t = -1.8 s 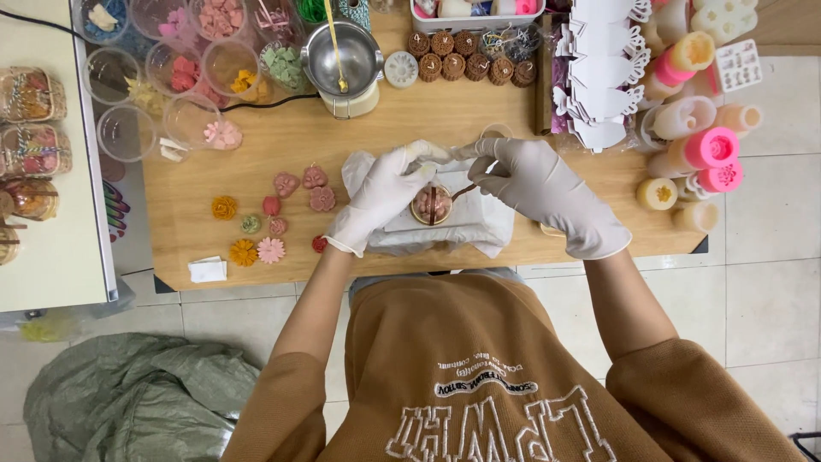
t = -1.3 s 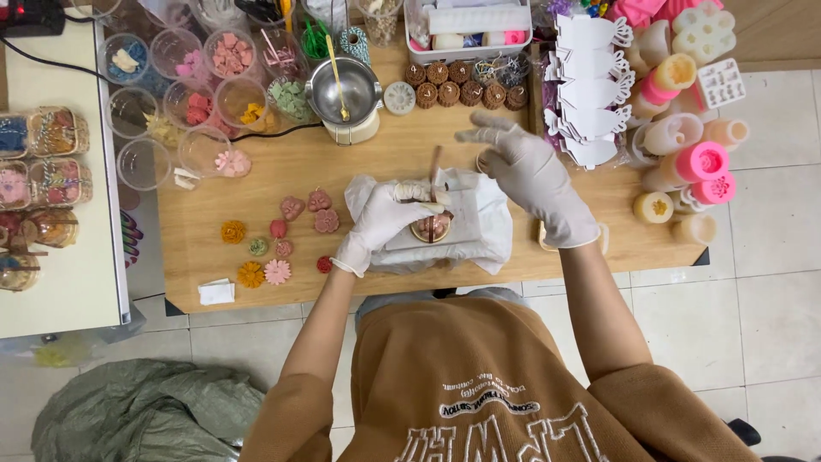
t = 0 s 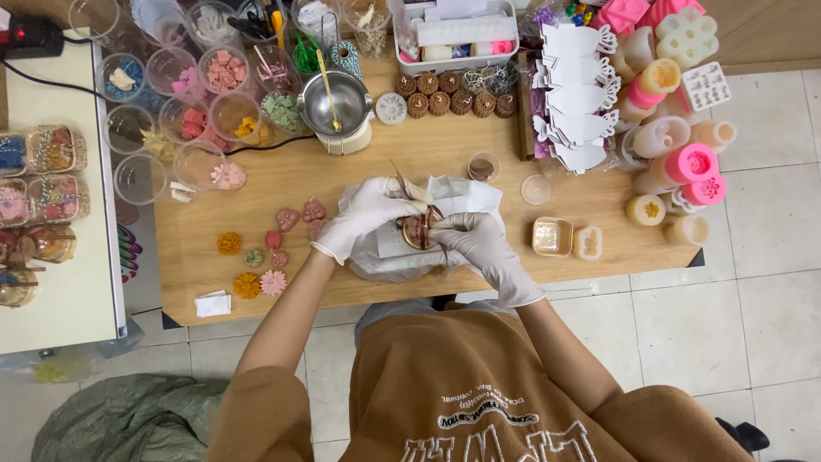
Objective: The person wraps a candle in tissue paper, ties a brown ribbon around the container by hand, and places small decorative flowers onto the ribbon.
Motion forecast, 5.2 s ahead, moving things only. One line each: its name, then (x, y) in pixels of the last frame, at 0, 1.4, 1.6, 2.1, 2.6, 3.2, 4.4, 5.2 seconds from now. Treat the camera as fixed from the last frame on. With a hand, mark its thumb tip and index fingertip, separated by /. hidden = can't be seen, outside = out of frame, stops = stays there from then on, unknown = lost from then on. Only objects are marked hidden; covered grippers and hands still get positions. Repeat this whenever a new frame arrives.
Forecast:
left hand: (418, 208)/(423, 199) (403, 235)/(403, 216) (399, 245)/(394, 229) (403, 261)/(396, 255) (409, 264)/(408, 262) (407, 266)/(404, 265) (396, 249)/(393, 250) (400, 251)/(401, 237)
right hand: (436, 236)/(434, 234) (429, 211)/(425, 212) (440, 207)/(437, 207) (437, 214)/(434, 207) (429, 218)/(427, 210) (435, 221)/(432, 216) (442, 224)/(442, 221) (444, 221)/(444, 216)

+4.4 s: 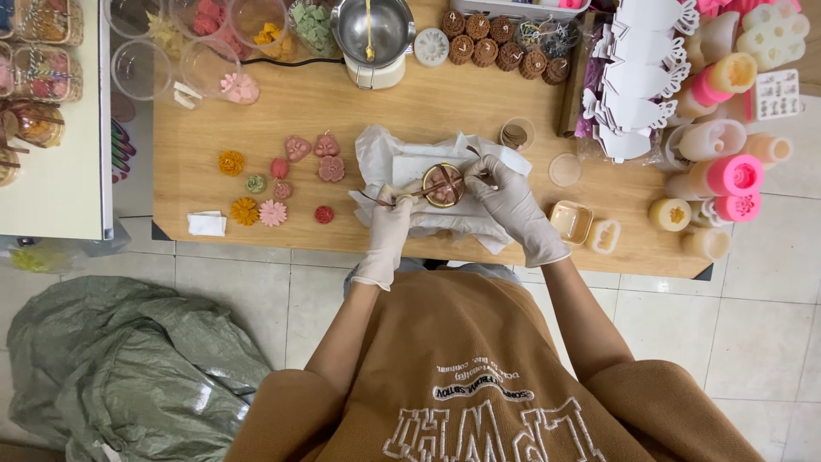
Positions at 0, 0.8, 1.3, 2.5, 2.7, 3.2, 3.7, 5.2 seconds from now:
left hand: (411, 200)/(407, 201) (414, 203)/(417, 187) (421, 206)/(414, 206) (405, 201)/(403, 199) (403, 205)/(401, 200) (443, 233)/(420, 161) (455, 218)/(456, 153) (464, 202)/(472, 176)
right hand: (469, 183)/(470, 180) (472, 180)/(473, 174) (470, 181)/(470, 178) (465, 178)/(470, 174) (464, 182)/(467, 173) (474, 212)/(465, 161) (462, 214)/(461, 175) (466, 215)/(466, 166)

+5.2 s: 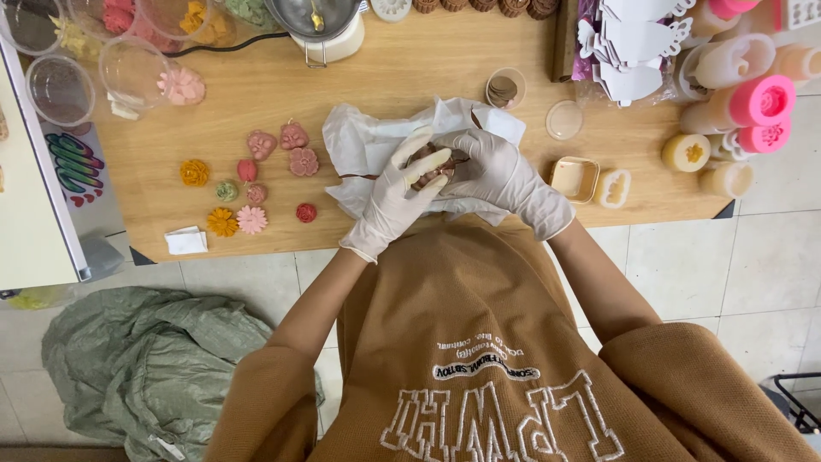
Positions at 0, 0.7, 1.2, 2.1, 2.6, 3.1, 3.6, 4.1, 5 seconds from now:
brown ribbon: (432, 168) (433, 169) (433, 171) (427, 166) (427, 166) (427, 166) (427, 166) (439, 151) (375, 158)
small round brown tag: hidden hidden hidden hidden hidden hidden (413, 207) (282, 227) (337, 158)
left hand: (443, 182)/(446, 153) (416, 179)/(404, 138) (410, 180)/(405, 171) (410, 202)/(389, 173) (363, 209)/(331, 186) (330, 205)/(307, 187) (406, 226)/(402, 206) (297, 227)/(286, 219) (350, 178)/(340, 164)
right hand: (445, 197)/(438, 142) (458, 181)/(455, 148) (454, 172)/(455, 159) (471, 162)/(462, 129) (507, 92)/(511, 82) (505, 73)/(509, 66) (422, 216)/(423, 201) (362, 170)/(353, 160) (373, 175)/(370, 170)

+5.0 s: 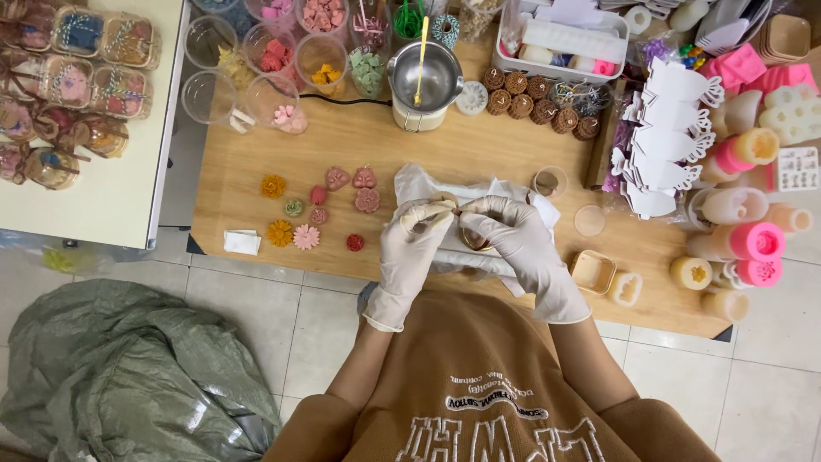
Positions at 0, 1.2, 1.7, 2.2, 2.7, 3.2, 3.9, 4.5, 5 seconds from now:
brown ribbon: (462, 212) (477, 222) (468, 217) (463, 216) (465, 218) (464, 224) (450, 216) (463, 221) (475, 225)
small round brown tag: (444, 201) (438, 203) (429, 213) (431, 214) (438, 209) (434, 213) (442, 213) (445, 223) (441, 226)
left hand: (448, 219)/(445, 207) (439, 221)/(441, 210) (428, 227)/(423, 208) (427, 219)/(429, 208) (443, 220)/(439, 209) (435, 220)/(434, 215) (440, 219)/(445, 213) (441, 214)/(447, 212) (433, 217)/(441, 214)
right hand: (469, 220)/(465, 217) (459, 216)/(464, 202) (466, 217)/(465, 212) (462, 217)/(461, 213) (455, 218)/(458, 215) (454, 219)/(462, 209) (460, 219)/(471, 209) (462, 222)/(462, 206) (459, 226)/(462, 199)

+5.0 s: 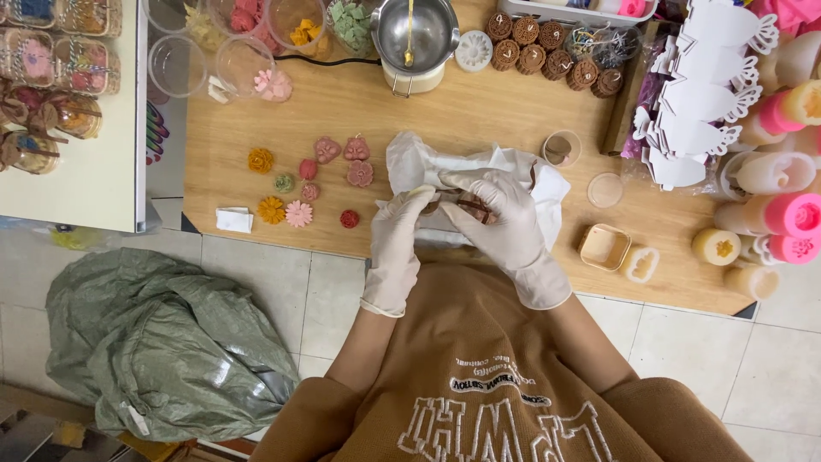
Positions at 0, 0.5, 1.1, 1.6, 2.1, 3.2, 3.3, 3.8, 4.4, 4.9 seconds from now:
brown ribbon: (467, 203) (468, 200) (470, 197) (477, 202) (476, 202) (449, 206) (444, 202) (438, 195) (467, 208) (473, 213)
small round brown tag: (431, 203) (427, 201) (424, 194) (434, 195) (436, 193) (416, 200) (411, 198) (455, 202) (473, 207) (474, 207)
left hand: (422, 193)/(431, 189) (426, 201)/(428, 196) (420, 202)/(414, 181) (426, 203)/(427, 186) (432, 204)/(428, 181) (426, 207)/(423, 199) (421, 206)/(420, 199) (403, 201)/(400, 186) (444, 218)/(446, 205) (451, 231)/(450, 223)
right hand: (445, 208)/(447, 179) (445, 208)/(439, 192) (455, 197)/(457, 191) (451, 198)/(451, 193) (451, 200)/(452, 194) (427, 228)/(420, 192) (420, 226)/(416, 188) (446, 217)/(449, 188) (469, 222)/(482, 199) (473, 224)/(482, 192)

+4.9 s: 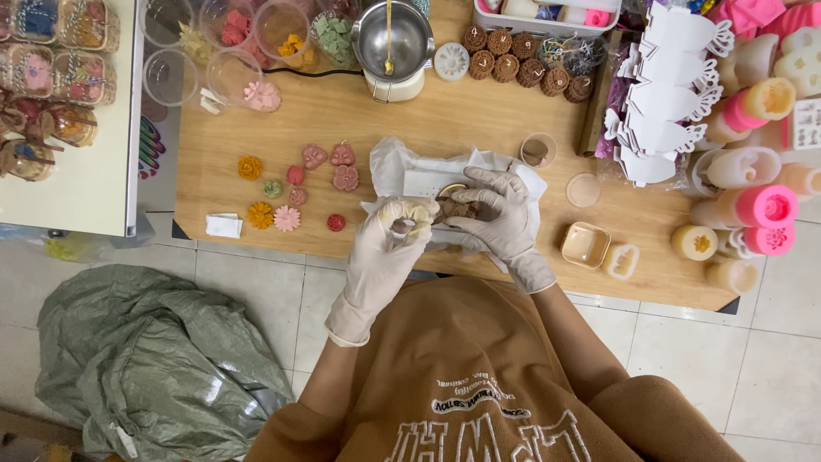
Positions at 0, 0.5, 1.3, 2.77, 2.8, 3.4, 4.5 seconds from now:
brown ribbon: (449, 213) (472, 205) (474, 206) (486, 198) (486, 198) (480, 201) (441, 198)
left hand: (426, 229)/(424, 221) (414, 197)/(412, 189) (443, 159)/(452, 160) (481, 167)/(491, 160) (481, 167)/(490, 161) (471, 207)/(472, 200) (440, 272)/(442, 259)
right hand: (452, 226)/(459, 194) (534, 165)/(538, 180) (516, 182)/(522, 170) (522, 178)/(522, 174) (519, 186)/(520, 182) (501, 180)/(492, 174) (439, 130)/(435, 129)

